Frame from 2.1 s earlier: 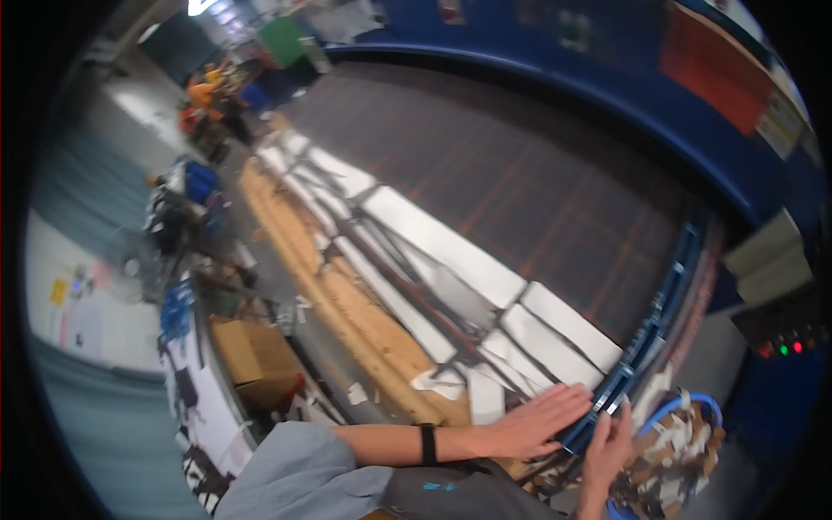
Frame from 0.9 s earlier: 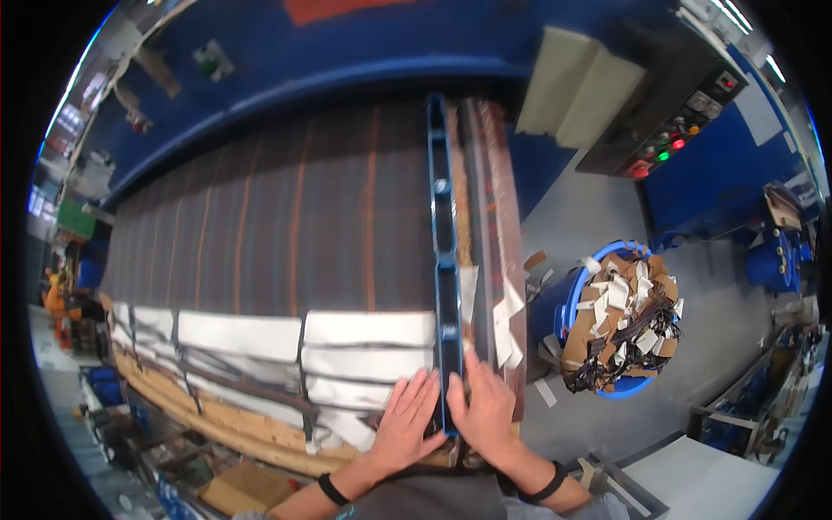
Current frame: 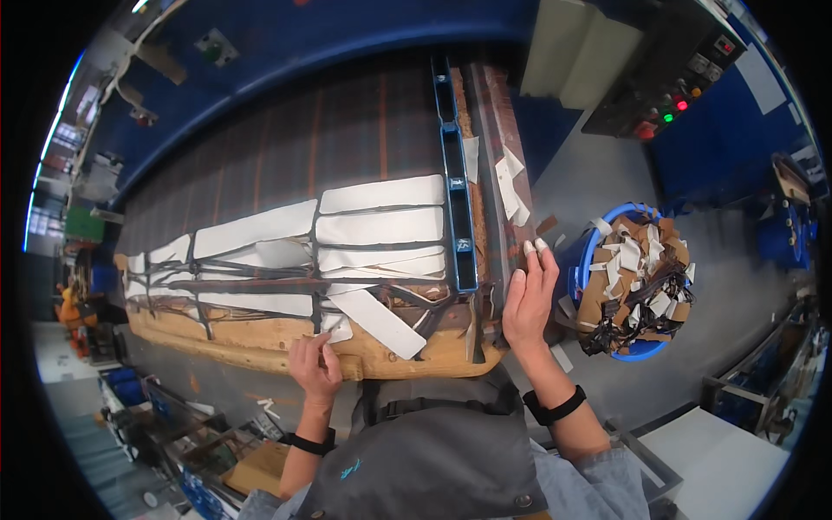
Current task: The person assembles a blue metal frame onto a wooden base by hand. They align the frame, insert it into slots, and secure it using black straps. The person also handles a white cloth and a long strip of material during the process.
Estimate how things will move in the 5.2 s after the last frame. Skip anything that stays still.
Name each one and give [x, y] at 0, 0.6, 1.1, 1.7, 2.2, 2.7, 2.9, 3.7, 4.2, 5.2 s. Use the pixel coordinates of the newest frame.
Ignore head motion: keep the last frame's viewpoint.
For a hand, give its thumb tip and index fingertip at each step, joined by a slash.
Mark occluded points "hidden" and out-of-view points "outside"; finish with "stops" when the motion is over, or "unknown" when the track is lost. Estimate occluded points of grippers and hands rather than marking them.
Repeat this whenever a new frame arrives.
sliding wooden cutting board with plaid fabric: [306, 240] [274, 247] [250, 323] [246, 445] [223, 501] [223, 501] [223, 501] [223, 501] [283, 392] [240, 446]
left hand: [325, 345]/[327, 337] [338, 341]/[337, 344] [289, 362]/[287, 363] [282, 374]/[280, 373] [152, 389]/[145, 383] [89, 375]/[88, 363] [145, 391]/[144, 373] [255, 364]/[253, 362] [269, 335]/[265, 334] [320, 432]/[319, 437]
right hand: [521, 274]/[532, 247] [546, 277]/[561, 254] [375, 419]/[377, 400] [230, 441]/[219, 413] [140, 361]/[156, 338] [138, 356]/[159, 341] [142, 352]/[166, 332] [211, 336]/[223, 321] [293, 330]/[304, 319] [416, 446]/[412, 431]

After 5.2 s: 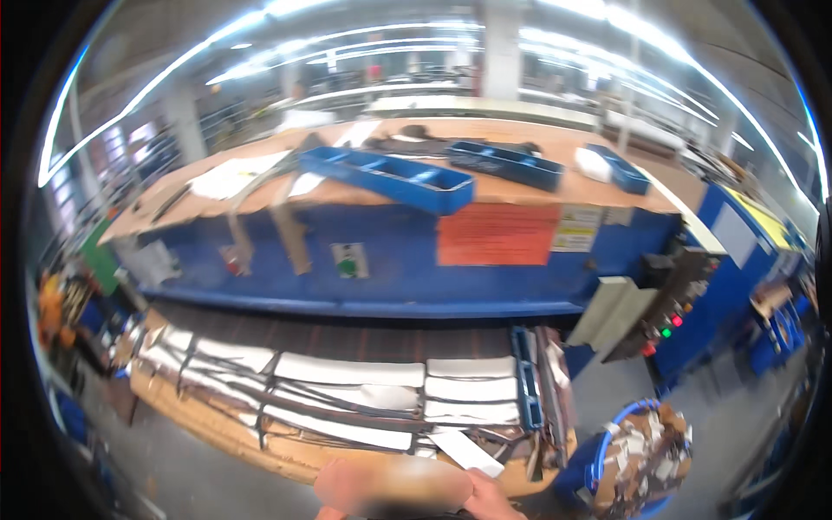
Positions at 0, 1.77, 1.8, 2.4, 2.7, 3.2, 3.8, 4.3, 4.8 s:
long narrow blue metal cutting die: [525, 370] [564, 403] [563, 401] [571, 394] [578, 394] [556, 394] [539, 385] [546, 393] [562, 409]
sliding wooden cutting board with plaid fabric: [345, 390] [402, 429] stops
left hand: [359, 469]/[355, 472] [503, 496]/[516, 476] [502, 496]/[515, 477] [507, 507]/[522, 481] [513, 509]/[529, 482] [519, 511]/[531, 484] [526, 510]/[532, 485] [535, 489]/[536, 459] [563, 471]/[554, 460]
right hand: [453, 482]/[451, 475] [513, 445]/[534, 425] [512, 445]/[533, 425] [515, 449]/[535, 429] [516, 451]/[536, 431] [534, 450]/[549, 429] [532, 432]/[548, 404] [545, 403]/[555, 381] [570, 446]/[571, 431]

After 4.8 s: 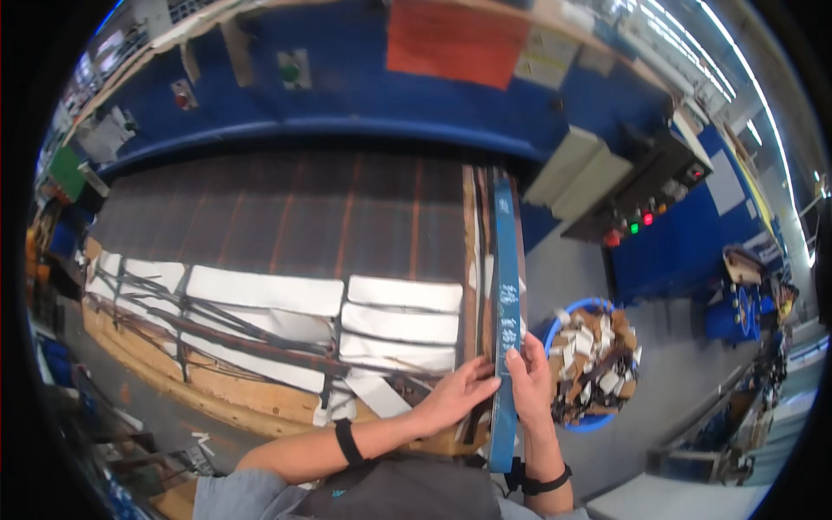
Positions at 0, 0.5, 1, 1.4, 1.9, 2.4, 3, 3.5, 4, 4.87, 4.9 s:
long narrow blue metal cutting die: [507, 312] [497, 328] [499, 334] [501, 334] [502, 330] [501, 329] [505, 330] [513, 338] [590, 351] [664, 92] [656, 82]
bundle of dark cut fabric strips: hidden hidden hidden hidden hidden [482, 368] [471, 359] [447, 370] [381, 335] [355, 322] [355, 322]
left hand: [493, 383]/[486, 360] [485, 373]/[490, 372] [490, 372]/[491, 372] [496, 371]/[495, 371] [498, 366]/[497, 369] [486, 360]/[496, 369] [482, 355]/[477, 368] [455, 346]/[451, 360] [374, 358]/[388, 367] [342, 355]/[365, 362] [341, 356]/[363, 361]
right hand: [508, 349]/[515, 329] [494, 373]/[491, 360] [491, 387]/[487, 378] [493, 388]/[488, 378] [491, 388]/[483, 380] [496, 384]/[487, 377] [500, 381]/[488, 381] [520, 392]/[501, 390] [576, 401]/[568, 398] [678, 137]/[678, 148] [664, 112]/[668, 125]

